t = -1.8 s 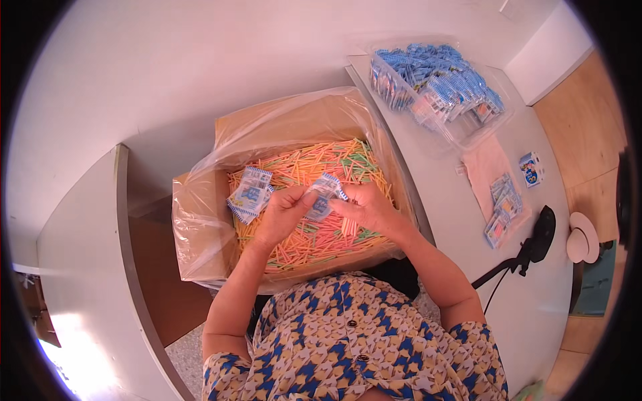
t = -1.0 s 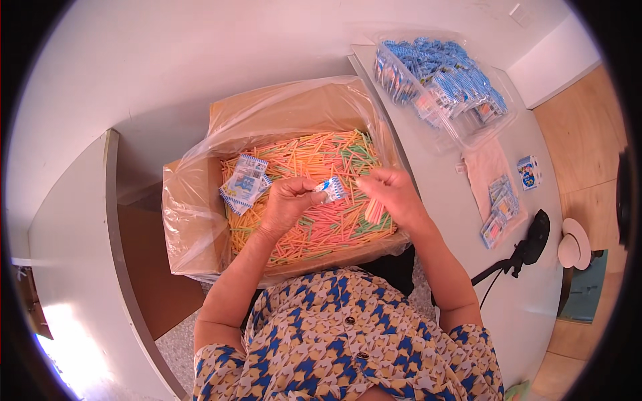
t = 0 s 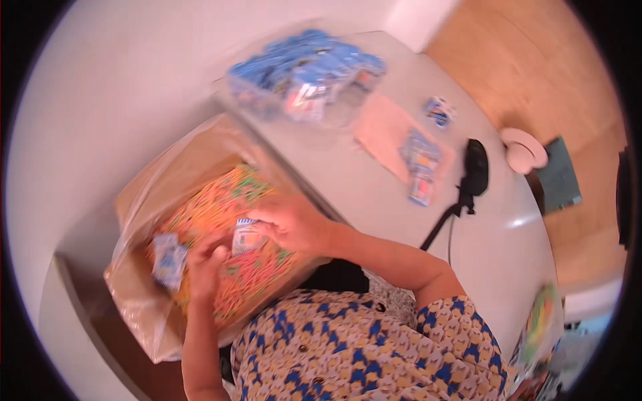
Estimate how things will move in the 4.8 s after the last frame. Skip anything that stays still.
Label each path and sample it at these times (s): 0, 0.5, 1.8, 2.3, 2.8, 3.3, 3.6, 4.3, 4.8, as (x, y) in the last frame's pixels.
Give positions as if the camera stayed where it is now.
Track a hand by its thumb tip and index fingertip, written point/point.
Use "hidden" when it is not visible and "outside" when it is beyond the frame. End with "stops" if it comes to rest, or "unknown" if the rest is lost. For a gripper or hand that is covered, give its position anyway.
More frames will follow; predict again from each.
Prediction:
blue and white candy packet: (248, 237) (424, 180) hidden hidden hidden hidden hidden hidden hidden
green candy stick: hidden hidden hidden hidden (447, 142) (447, 142) (435, 151) hidden hidden
left hand: (223, 244)/(228, 237) (169, 261)/(165, 254) (421, 175)/(406, 126) (420, 178)/(417, 148) (418, 184)/(412, 154) (412, 184)/(411, 160) (412, 183)/(409, 163) (415, 181)/(410, 159) (415, 181)/(408, 155)
right hand: (255, 230)/(250, 215) (426, 187)/(428, 165) (421, 174)/(437, 144) (420, 178)/(435, 152) (423, 177)/(443, 145) (422, 182)/(426, 156) (427, 166)/(422, 160) (431, 169)/(434, 165) (421, 180)/(433, 154)

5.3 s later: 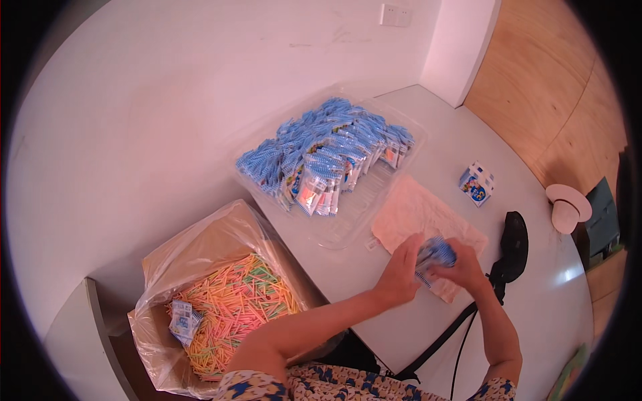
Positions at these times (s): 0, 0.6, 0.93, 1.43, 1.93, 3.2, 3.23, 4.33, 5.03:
stack of filled blue candy packets: (434, 260) (304, 191) (307, 188) (310, 193) (307, 202) stops
left hand: (421, 277)/(422, 237) (327, 256)/(334, 239) (329, 255)/(335, 239) (330, 263)/(338, 240) (202, 313)/(193, 302) (182, 311)/(176, 306) (182, 311)/(176, 306) (230, 292)/(245, 284) (242, 291)/(251, 285)
right hand: (433, 273)/(438, 249) (307, 205)/(316, 184) (301, 198)/(313, 173) (310, 206)/(309, 168) (315, 170)/(311, 137) (246, 296)/(242, 290) (248, 295)/(244, 289) (244, 312)/(252, 305) (235, 311)/(227, 275)

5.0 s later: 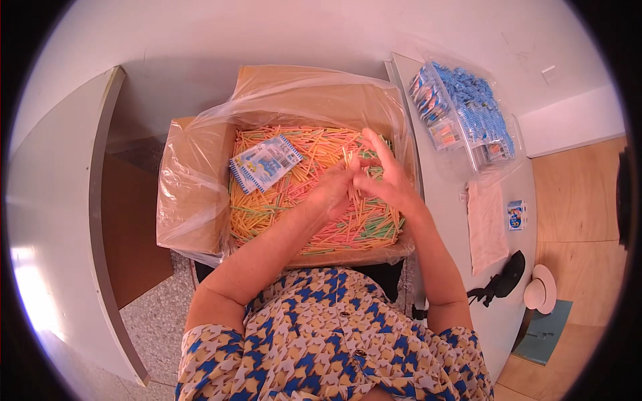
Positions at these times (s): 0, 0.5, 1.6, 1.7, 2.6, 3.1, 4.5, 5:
bunch of candy sticks: (352, 172) (354, 188) (372, 199) (373, 205) (364, 210) (370, 199) (372, 183) hidden
blue and white candy packet: hidden hidden hidden hidden hidden hidden (343, 191) (367, 191)
left hand: (357, 164)/(367, 163) (361, 172)/(369, 166) (371, 216)/(375, 196) (366, 205)/(370, 192) (371, 225)/(373, 217) (329, 190)/(329, 167) (344, 189)/(347, 186) (344, 181)/(349, 176)
right hand: (354, 179)/(361, 140) (352, 210)/(345, 154) (369, 179)/(382, 191) (371, 182)/(380, 193) (359, 192)/(367, 195) (369, 181)/(379, 191) (371, 160)/(381, 171) (393, 193)/(395, 181)

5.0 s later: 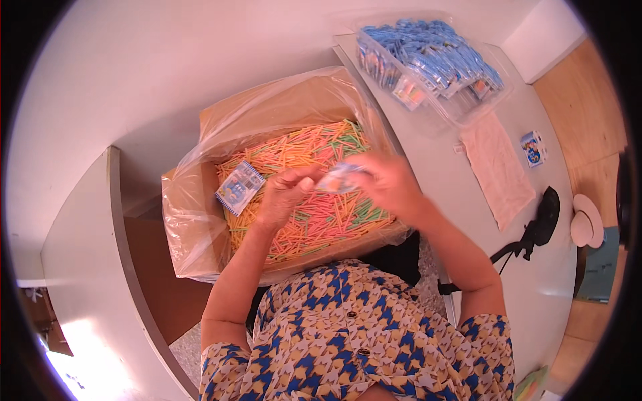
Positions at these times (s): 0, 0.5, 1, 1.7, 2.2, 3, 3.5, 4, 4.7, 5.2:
stack of empty blue and white packets: (240, 187) (247, 180) (248, 180) (244, 179) (241, 179) (236, 184) (237, 182) (235, 181) (222, 180) (198, 198)
blue and white candy packet: (339, 179) (505, 174) (499, 171) stops
bunch of pink candy sticks: hidden hidden hidden hidden hidden hidden hidden (323, 131) (305, 144) (304, 137)
left hand: (311, 178)/(318, 172) (240, 186)/(233, 170) (247, 186)/(238, 171) (253, 181)/(240, 176) (255, 180)/(240, 178) (253, 179)/(243, 178) (253, 179)/(242, 175) (251, 182)/(240, 176) (245, 174)/(236, 176) (244, 168)/(237, 171)
right hand: (360, 173)/(356, 161) (514, 162)/(514, 156) (327, 165)/(326, 157) (281, 158)/(286, 151) (333, 198)/(356, 173) (322, 194)/(326, 181) (326, 182)/(323, 176) (312, 141)/(310, 141) (296, 144)/(300, 148) (290, 124)/(292, 135)

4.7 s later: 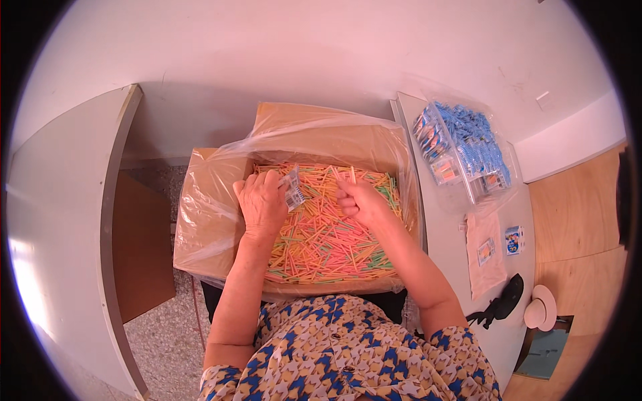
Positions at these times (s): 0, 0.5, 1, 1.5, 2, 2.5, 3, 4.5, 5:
stack of empty blue and white packets: (291, 191) (277, 204) stops
bunch of pink candy sticks: (346, 180) (346, 173) (346, 172) (362, 178) (376, 189) (367, 179) (350, 179) (311, 173) (307, 175)
blue and white candy packet: (289, 183) (291, 177) (297, 179) (305, 186) (315, 192) (323, 195) (322, 187) (311, 176) (313, 180)
left hand: (283, 186)/(276, 185) (289, 181)/(281, 181) (285, 174)/(292, 177) (297, 184)/(303, 185) (307, 189)/(313, 192) (315, 201)/(319, 197) (316, 198)/(318, 195) (300, 179)/(308, 175) (301, 181)/(309, 182)
right hand: (338, 177)/(340, 182) (338, 156)/(336, 167) (339, 154)/(335, 165) (352, 155)/(352, 176) (366, 169)/(369, 194) (356, 158)/(356, 184) (339, 161)/(327, 167) (318, 201)/(324, 200) (334, 205)/(335, 203)

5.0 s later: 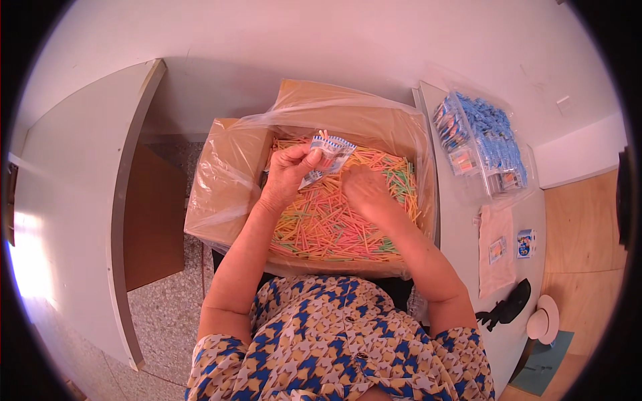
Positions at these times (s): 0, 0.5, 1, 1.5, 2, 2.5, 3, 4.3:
blue and white candy packet: (330, 155) (350, 193) (351, 192) (349, 183) (349, 184) (362, 206) (360, 184) (349, 183)
few yellow candy sticks: hidden (352, 173) (353, 171) (389, 156) (380, 177) (380, 172) (381, 168) hidden
left hand: (319, 155)/(327, 157) (337, 189)/(343, 189) (340, 190)/(345, 190) (338, 182)/(345, 183) (340, 180)/(346, 182) (355, 201)/(357, 202) (343, 187)/(344, 190) (335, 175)/(344, 180)
right hand: (350, 185)/(351, 184) (353, 174)/(354, 175) (357, 167)/(355, 160) (399, 154)/(395, 150) (393, 167)/(390, 166) (373, 180)/(374, 180) (392, 167)/(388, 165) (365, 173)/(365, 160)

